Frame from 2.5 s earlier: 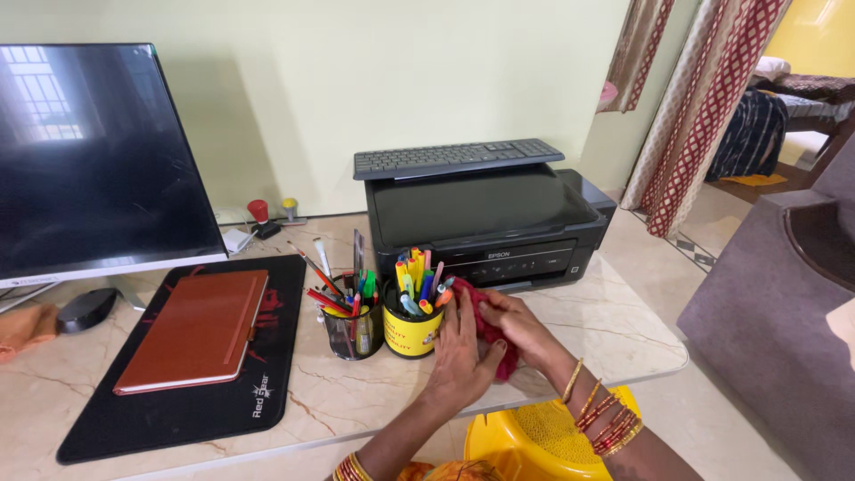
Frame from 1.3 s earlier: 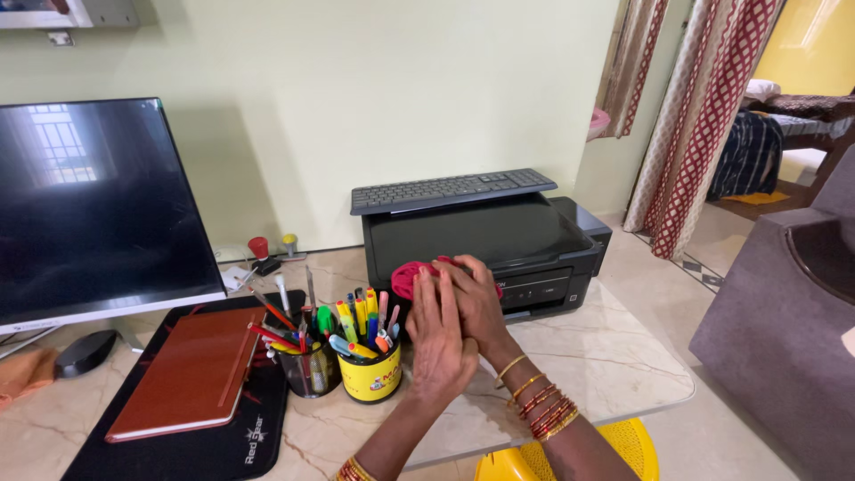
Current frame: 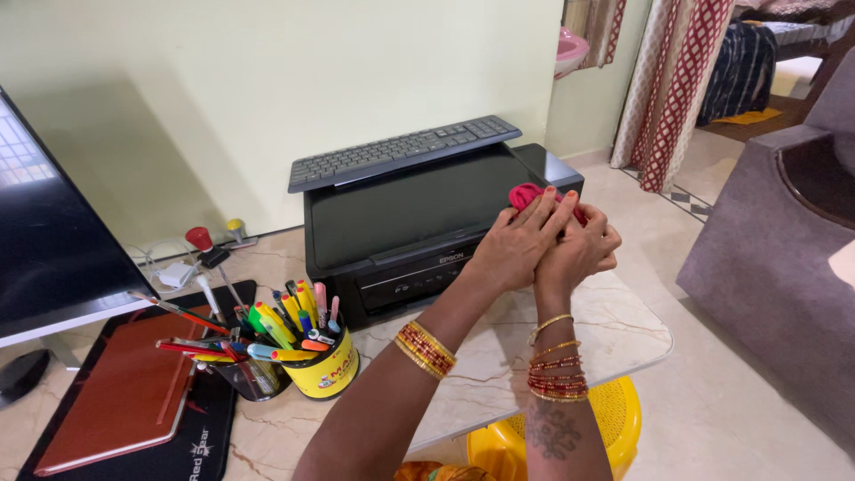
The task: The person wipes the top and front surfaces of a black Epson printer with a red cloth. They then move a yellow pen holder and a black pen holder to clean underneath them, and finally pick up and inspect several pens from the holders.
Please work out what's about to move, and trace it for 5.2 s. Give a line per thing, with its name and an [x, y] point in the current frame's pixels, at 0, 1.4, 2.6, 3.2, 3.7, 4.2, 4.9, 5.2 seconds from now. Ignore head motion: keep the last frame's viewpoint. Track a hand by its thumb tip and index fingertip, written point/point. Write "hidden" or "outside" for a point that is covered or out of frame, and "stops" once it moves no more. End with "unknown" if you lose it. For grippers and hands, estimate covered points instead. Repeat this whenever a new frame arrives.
red cloth: [534, 199] [497, 251] [341, 268] [382, 275] [397, 288] [432, 294] [510, 274] [525, 274]
left hand: [548, 253]/[569, 194] [494, 295]/[503, 255] [413, 337]/[340, 291] [418, 355]/[348, 310] [432, 360]/[361, 314] [434, 362]/[398, 297] [510, 330]/[506, 267] [513, 326]/[516, 268]
right hand: [553, 206]/[557, 214] [510, 255]/[511, 261] [333, 300]/[319, 278] [359, 313]/[339, 297] [384, 325]/[374, 312] [443, 317]/[428, 301] [518, 297]/[516, 272] [524, 289]/[531, 282]

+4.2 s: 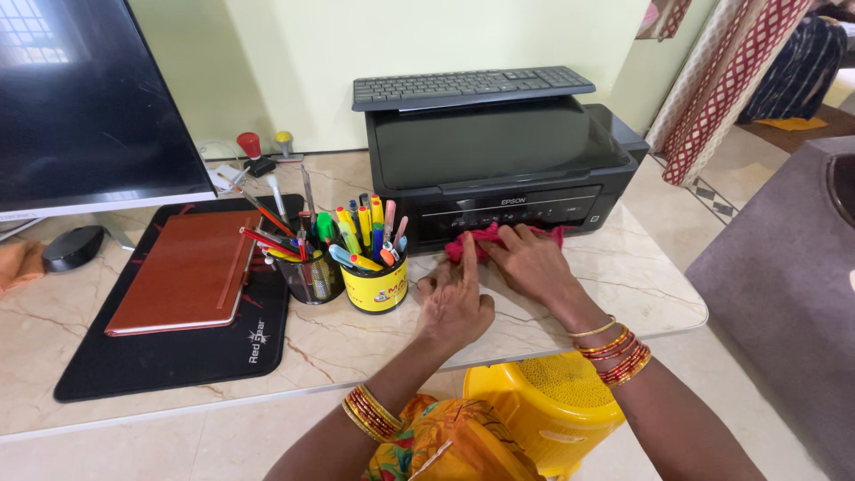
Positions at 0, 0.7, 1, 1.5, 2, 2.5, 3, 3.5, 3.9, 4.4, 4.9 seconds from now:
red cloth: [492, 237] [570, 231] [584, 233] [516, 242] [427, 254] [542, 238] [528, 252] [430, 287] [401, 311] [421, 296] [445, 300]
left hand: [485, 300]/[460, 234] [559, 283]/[565, 223] [561, 279]/[574, 226] [508, 289]/[498, 241] [455, 303]/[425, 261] [539, 279]/[527, 242] [524, 291]/[506, 271] [433, 338]/[419, 332] [388, 345]/[380, 342] [392, 339]/[382, 322] [391, 311]/[392, 283]
right hand: [498, 260]/[486, 243] [567, 255]/[570, 230] [573, 248]/[581, 243] [510, 265]/[512, 247] [442, 278]/[430, 255] [550, 261]/[541, 239] [530, 276]/[523, 255] [441, 312]/[436, 290] [402, 336]/[416, 314] [430, 301]/[446, 286] [410, 340]/[400, 322]

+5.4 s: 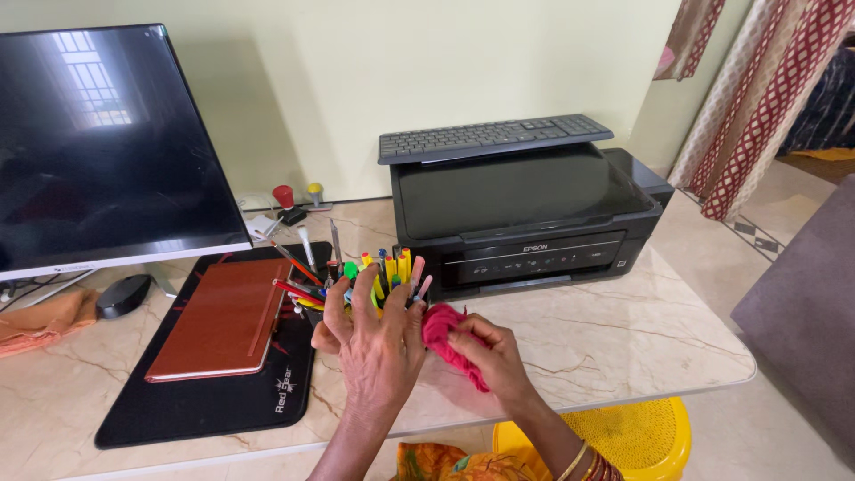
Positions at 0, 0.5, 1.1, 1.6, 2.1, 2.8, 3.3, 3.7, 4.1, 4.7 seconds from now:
red cloth: [450, 338] [450, 332] [636, 349] [606, 326] stops
light blue pen: [415, 303] [416, 303] hidden hidden [427, 310] [461, 308] [499, 349] [479, 353] [464, 359] [464, 359]
left hand: [415, 311]/[406, 289] [409, 312]/[410, 295] [422, 314]/[412, 291] [410, 305]/[413, 297] [416, 315]/[416, 299] [446, 299]/[448, 285] [482, 360]/[485, 343] [475, 390]/[480, 369] [447, 366]/[441, 305] [435, 346]/[427, 287]
right hand: [453, 340]/[450, 343] [455, 334]/[450, 321] [555, 313]/[557, 292] [441, 374]/[439, 302] [439, 378]/[434, 308] [464, 357]/[459, 303] [488, 340]/[478, 323] [488, 360]/[471, 340] [459, 363]/[449, 295] [443, 354]/[436, 284]

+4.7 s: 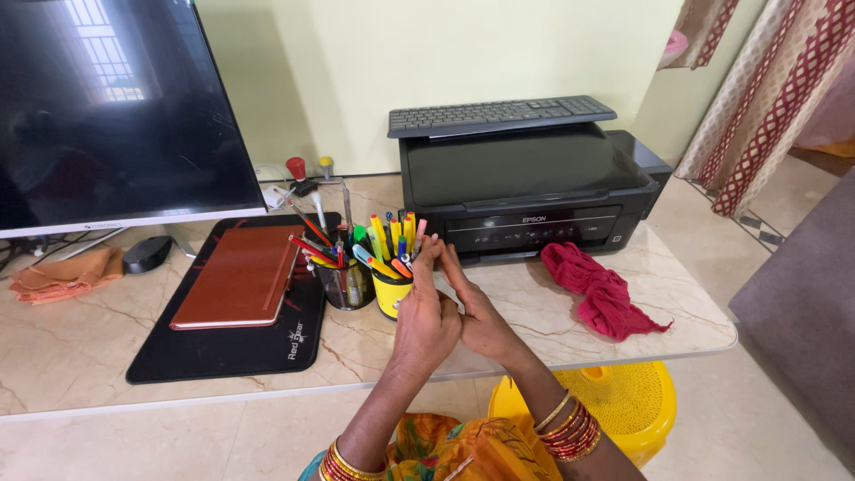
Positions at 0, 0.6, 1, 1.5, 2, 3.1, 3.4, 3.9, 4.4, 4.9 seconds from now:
light blue pen: [461, 287] [461, 287] [461, 287] [461, 287] [461, 287] [457, 294] [451, 308] stops
translucent pink pen: [433, 240] [472, 249] [485, 265] [513, 289] [506, 338] [468, 334] [457, 332] stops
dark green pen: hidden hidden hidden hidden hidden [415, 261] [415, 261] [415, 266] [433, 241] [498, 289]
left hand: [437, 300]/[432, 243] [491, 296]/[485, 219] [492, 333]/[497, 272] [497, 339]/[487, 263] [497, 333]/[484, 266] [480, 348]/[462, 300] [445, 333]/[439, 293] [418, 328]/[391, 266] [423, 320]/[408, 242] [480, 331]/[464, 285]
right hand: [445, 310]/[441, 244] [509, 291]/[512, 227] [504, 291]/[502, 283] [515, 296]/[518, 287] [500, 294]/[497, 281] [478, 317]/[473, 281] [469, 293]/[465, 270] [417, 280]/[407, 252] [424, 251]/[421, 234] [487, 255]/[493, 237]

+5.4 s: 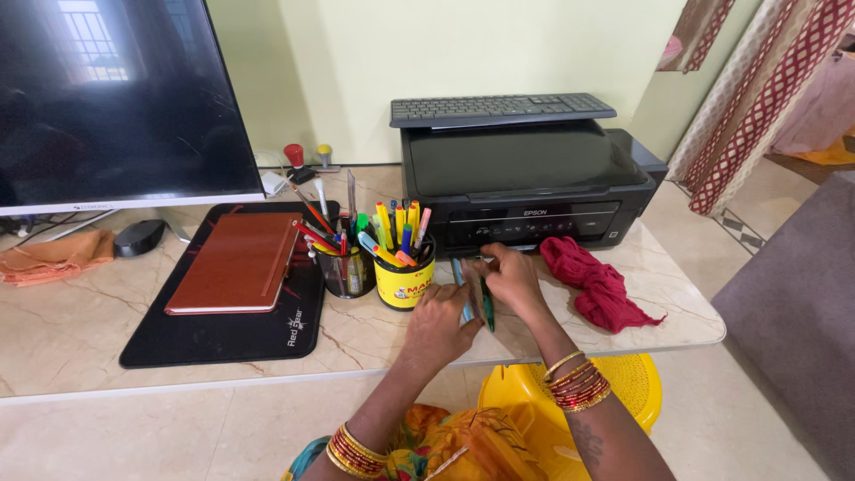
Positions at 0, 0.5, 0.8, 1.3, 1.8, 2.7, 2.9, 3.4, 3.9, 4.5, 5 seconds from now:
light blue pen: [462, 290] [461, 275] [458, 273] [451, 274] [441, 275] [463, 284] [459, 284] [450, 287] [439, 318] stops
dark green pen: [486, 299] [479, 299] [473, 295] [458, 305] [420, 331] stops
orange pen: [406, 258] [406, 258] [406, 258] [406, 264] [440, 224] [497, 317] [494, 318] [484, 336] [432, 342] stops
yellow pen: hidden hidden hidden hidden hidden [395, 261] [395, 261] [395, 261] [395, 261] [399, 235] [497, 287]
left hand: [479, 325]/[467, 289] [474, 314]/[472, 300] [474, 319]/[470, 292] [410, 296]/[397, 262] [436, 287]/[435, 232] [472, 323]/[475, 296] [471, 327]/[475, 302] [470, 334]/[467, 309] [396, 279]/[388, 268] [392, 262]/[388, 223] [456, 303]/[461, 252]
right hand: [479, 264]/[485, 250] [479, 279]/[470, 266] [480, 277]/[469, 260] [415, 270]/[411, 254] [448, 224]/[449, 218] [486, 282]/[487, 271] [483, 282]/[482, 275] [476, 290]/[477, 286] [420, 259]/[416, 248] [402, 231]/[404, 222] [478, 258]/[484, 247]

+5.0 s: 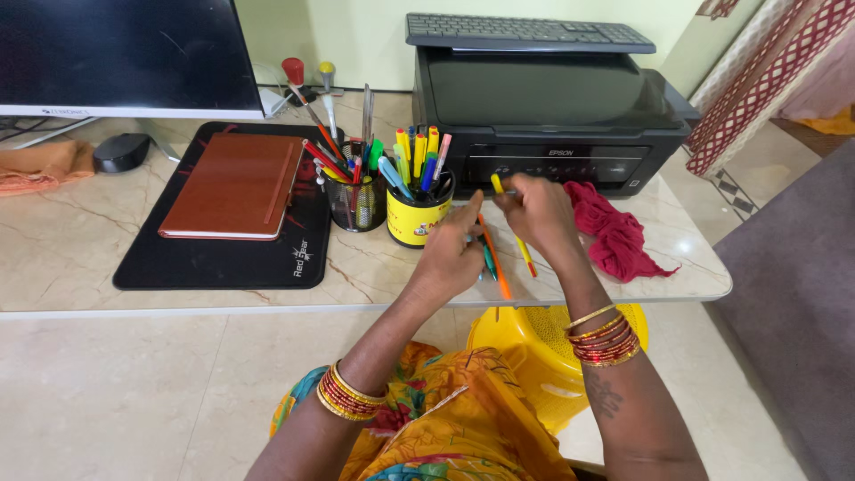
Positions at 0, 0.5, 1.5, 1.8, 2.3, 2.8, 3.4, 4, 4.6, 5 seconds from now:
yellow pen: [516, 230] [501, 255] stops
dark blue pen with green ends: [427, 174] [427, 174] [451, 134] [495, 152] [512, 238] [506, 245] stops
light blue pen: [391, 174] [391, 174] [391, 174] [391, 174] [391, 174] [391, 174] [396, 172] [503, 144] [516, 234] [521, 256]
left hand: [471, 244]/[480, 189] [469, 259]/[485, 223] [437, 218]/[439, 140] [474, 226]/[484, 135] [482, 252]/[488, 204] [448, 255]/[463, 214] [399, 231]/[393, 184] [483, 237]/[493, 151] [482, 261]/[486, 220] [471, 256]/[479, 213]
right hand: [496, 198]/[503, 188] [484, 223]/[491, 219] [455, 151]/[455, 141] [494, 141]/[501, 131] [499, 217]/[501, 211] [490, 202]/[490, 200] [408, 196]/[413, 187] [501, 157]/[508, 149] [501, 223]/[508, 214] [496, 217]/[502, 212]

